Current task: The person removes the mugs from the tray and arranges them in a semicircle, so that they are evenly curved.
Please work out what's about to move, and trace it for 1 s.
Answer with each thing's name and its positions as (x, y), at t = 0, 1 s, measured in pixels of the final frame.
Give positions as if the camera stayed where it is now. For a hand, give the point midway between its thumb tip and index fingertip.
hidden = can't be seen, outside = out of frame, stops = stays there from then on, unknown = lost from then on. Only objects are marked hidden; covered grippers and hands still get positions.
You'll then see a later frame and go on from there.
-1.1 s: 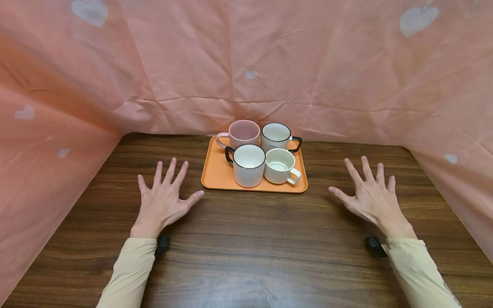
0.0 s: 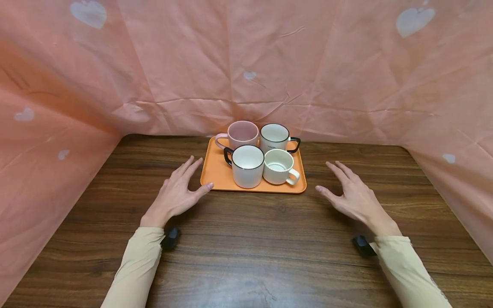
right hand: (326, 174) (298, 173)

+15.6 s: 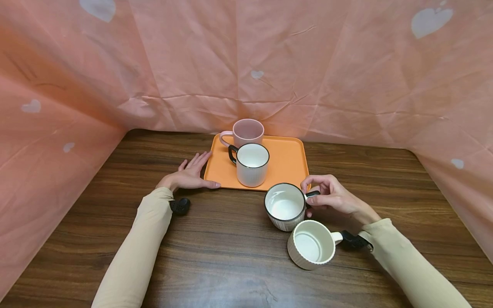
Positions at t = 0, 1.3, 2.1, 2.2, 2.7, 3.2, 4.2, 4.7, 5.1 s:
right hand: (310, 199) (312, 199) (321, 183) (321, 182) (321, 171) (313, 174) (309, 170) stops

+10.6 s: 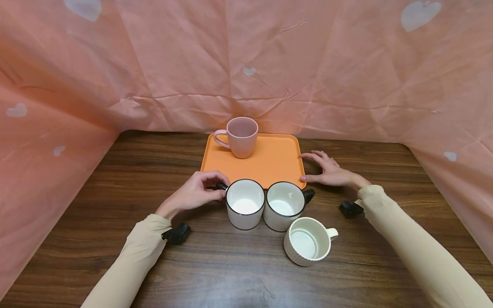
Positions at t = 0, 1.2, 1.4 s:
left hand: (232, 190) (227, 159) (223, 145)

